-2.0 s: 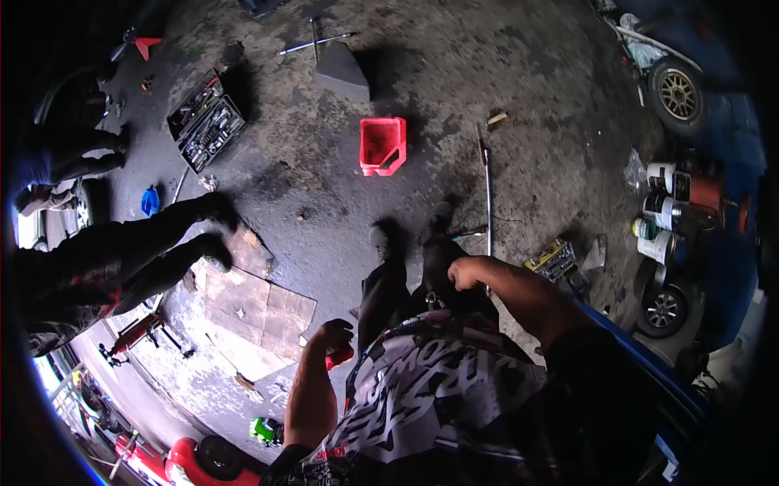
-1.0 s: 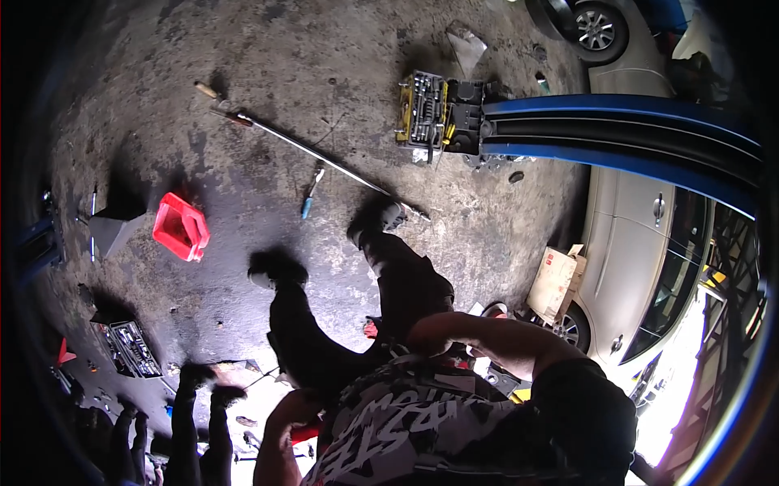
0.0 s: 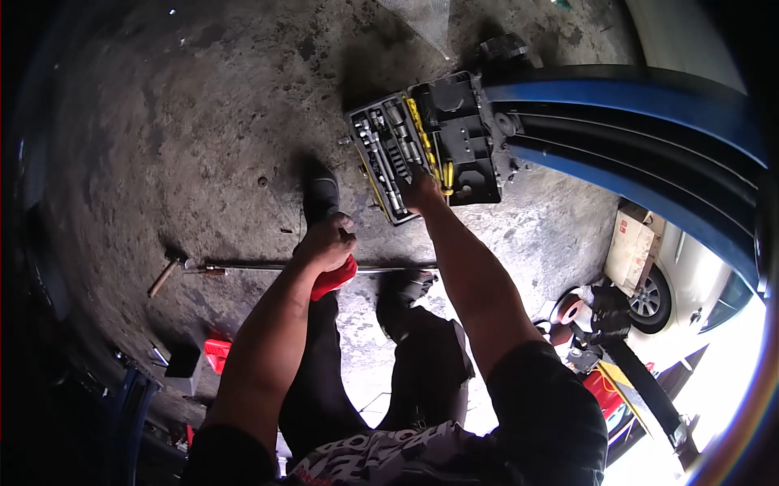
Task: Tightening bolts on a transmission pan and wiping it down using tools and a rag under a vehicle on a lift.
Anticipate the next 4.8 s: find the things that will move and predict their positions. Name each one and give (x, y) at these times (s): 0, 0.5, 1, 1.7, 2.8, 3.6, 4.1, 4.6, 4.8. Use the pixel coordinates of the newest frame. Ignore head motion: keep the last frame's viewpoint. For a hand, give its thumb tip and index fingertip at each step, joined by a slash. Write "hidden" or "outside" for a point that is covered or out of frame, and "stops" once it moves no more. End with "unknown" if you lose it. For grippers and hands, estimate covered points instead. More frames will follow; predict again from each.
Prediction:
red-handled hand tool: (333, 278) (334, 251) (387, 247) hidden (311, 297) (369, 446) (350, 483) outside outside
steel combination wrench: (443, 228) (435, 222) (480, 251) (462, 246) hidden (344, 334) (347, 437) outside outside
gray toolbox tray of sockets: (392, 156) (406, 156) (483, 183) (453, 176) (420, 149) stops
left hand: (352, 243)/(347, 239) (352, 212)/(350, 203) (402, 215)/(400, 208) (402, 179)/(403, 177) (296, 277)/(293, 275) (340, 440)/(333, 434) (333, 483)/(331, 475) outside outside/(373, 483)
right hand: (395, 179)/(409, 160) (409, 165)/(415, 154) (482, 190)/(488, 179) (459, 191)/(462, 177) (472, 148)/(475, 140) (371, 345)/(365, 340) (342, 472)/(330, 465) outside/(363, 485) outside

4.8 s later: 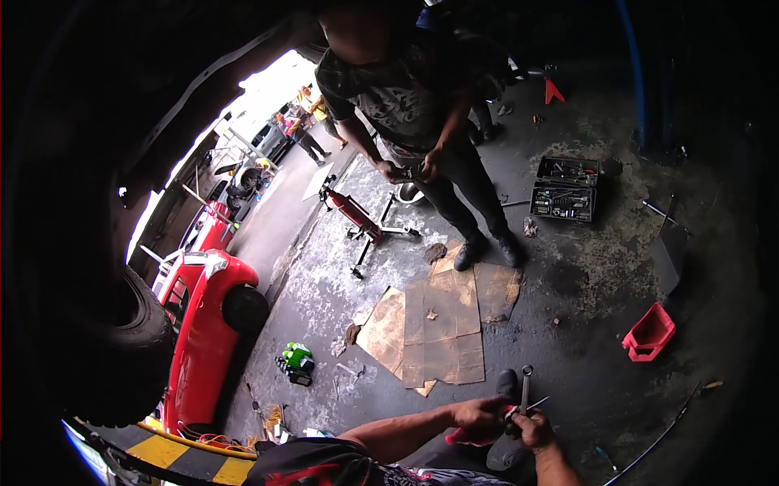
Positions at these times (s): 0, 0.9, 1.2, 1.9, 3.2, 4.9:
red-handled hand tool: (469, 433) (406, 322) (403, 283) (441, 245) (401, 214) hidden
steel combination wrench: (525, 392) (424, 316) (451, 309) (439, 242) (412, 220) (508, 281)
long black-handled screwdriver: (531, 407) (419, 303) (429, 310) (427, 218) (425, 179) hidden
left hand: (499, 421)/(514, 404) (412, 297)/(415, 305) (399, 266)/(405, 271) (438, 240)/(440, 233) (412, 241)/(399, 201) unknown
right hand: (515, 415)/(508, 420) (410, 340)/(429, 341) (432, 335)/(448, 335) (421, 253)/(423, 250) (398, 231)/(406, 235) (505, 301)/(499, 287)

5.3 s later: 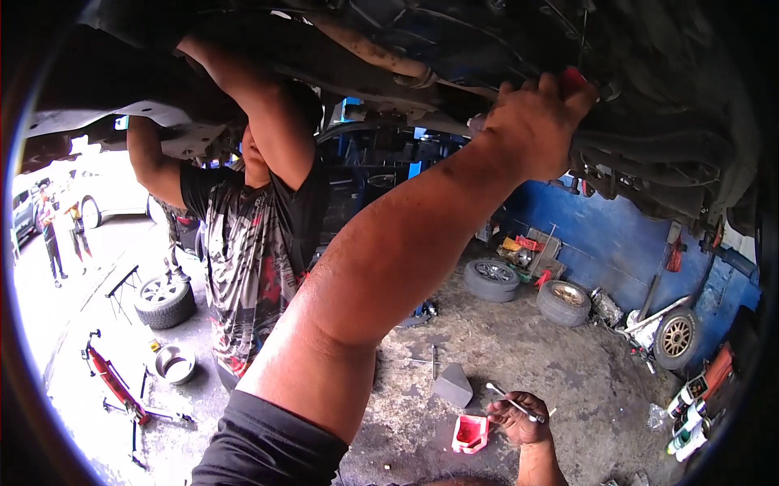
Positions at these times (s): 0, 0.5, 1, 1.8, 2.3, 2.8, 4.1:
red-handled hand tool: (570, 83) (576, 78) (572, 69) (573, 67) (520, 167) hidden (569, 69)
steel combination wrench: (514, 403) (577, 281) (590, 37) (584, 30) hidden hidden (585, 52)
long black-handled screwdriver: (581, 58) (580, 47) (583, 44) (583, 44) (578, 15) hidden (583, 33)
left hand: (556, 148)/(582, 91) (554, 147)/(586, 89) (555, 146)/(580, 77) (559, 143)/(582, 75) (557, 140)/(575, 71) (571, 139)/(595, 79) (557, 141)/(575, 74)
right hand: (516, 407)/(511, 394) (580, 296)/(573, 285) (598, 53)/(594, 43) (588, 40)/(586, 35) (568, 49)/(568, 38) outside (596, 75)/(582, 42)

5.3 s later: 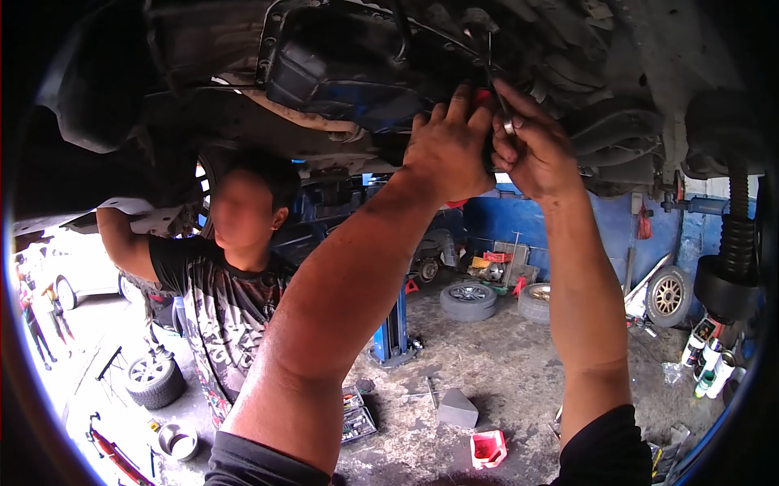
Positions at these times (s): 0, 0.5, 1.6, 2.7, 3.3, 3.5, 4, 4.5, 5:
red-handled hand tool: (482, 98) (480, 96) (483, 98) (465, 204) (480, 99) stops
steel combination wrench: (494, 83) (492, 75) (496, 80) (484, 104) (491, 96) (489, 76) (397, 32) (493, 106) (486, 95)
left hand: (481, 172)/(483, 100) (479, 171)/(482, 100) (481, 173)/(482, 99) (483, 168)/(484, 101) (483, 173)/(484, 94) (480, 175)/(483, 97) (475, 171)/(490, 116) (483, 175)/(481, 100) (484, 174)/(484, 100)
right hand: (515, 121)/(496, 81) (518, 116)/(502, 84) (518, 120)/(497, 80) (476, 98)/(472, 65) (505, 121)/(488, 83) (511, 118)/(496, 87) (400, 38)/(402, 18) (505, 122)/(485, 88) (491, 97)/(480, 69)

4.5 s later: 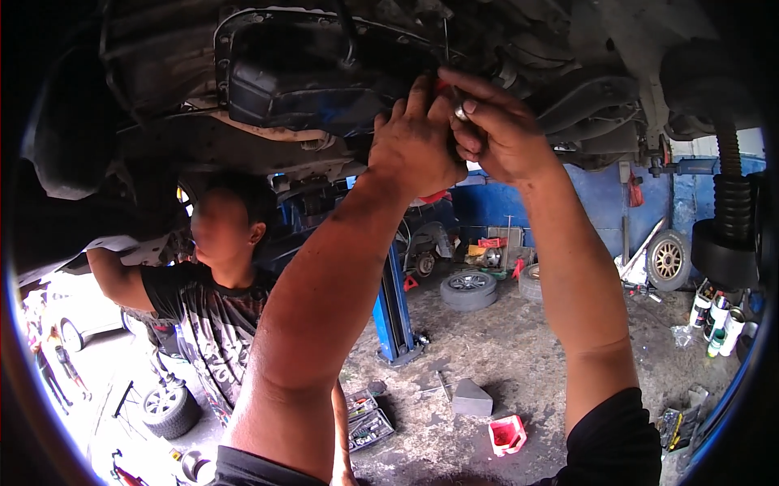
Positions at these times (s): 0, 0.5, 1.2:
right hand: (467, 106)/(443, 75) (450, 83)/(436, 57) (465, 101)/(440, 72)

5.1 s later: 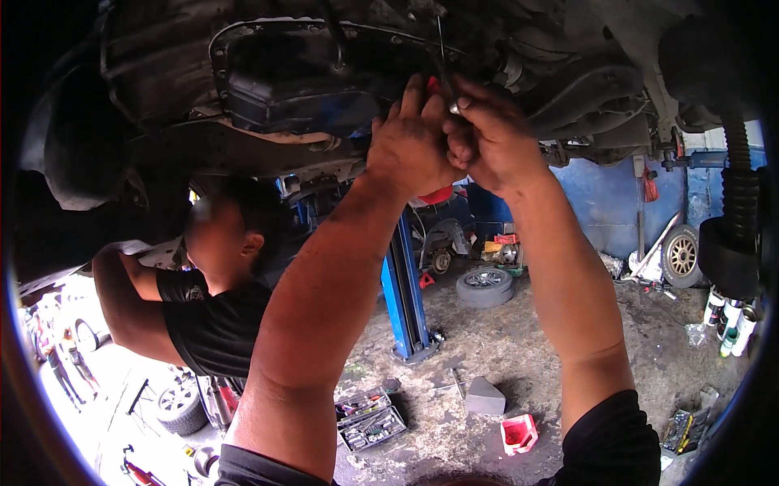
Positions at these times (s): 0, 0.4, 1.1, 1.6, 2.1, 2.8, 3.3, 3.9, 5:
red-handled hand tool: (433, 86) (433, 86) (439, 86) (443, 86) (435, 86) (453, 84) (437, 83) (432, 83) (447, 84)
steel combination wrench: (443, 75) (442, 68) (336, 47) (445, 72) (448, 69) (449, 77) (450, 84) (441, 64) hidden
long black-handled screwdriver: (442, 49) (440, 50) (431, 38) (448, 46) (443, 58) (460, 58) (443, 49) (439, 47) (449, 57)
left hand: (453, 159)/(448, 93) (460, 158)/(444, 82) (441, 134)/(434, 85) (454, 155)/(446, 92) (456, 158)/(453, 83) (467, 131)/(461, 85) (452, 157)/(446, 89) (454, 159)/(447, 88) (461, 146)/(461, 82)
right hand: (462, 101)/(442, 83) (477, 105)/(456, 79) (349, 57)/(344, 49) (451, 80)/(436, 66) (483, 108)/(464, 85) (360, 23)/(347, 17) (466, 104)/(449, 76) (468, 97)/(449, 73) (334, 38)/(331, 42)

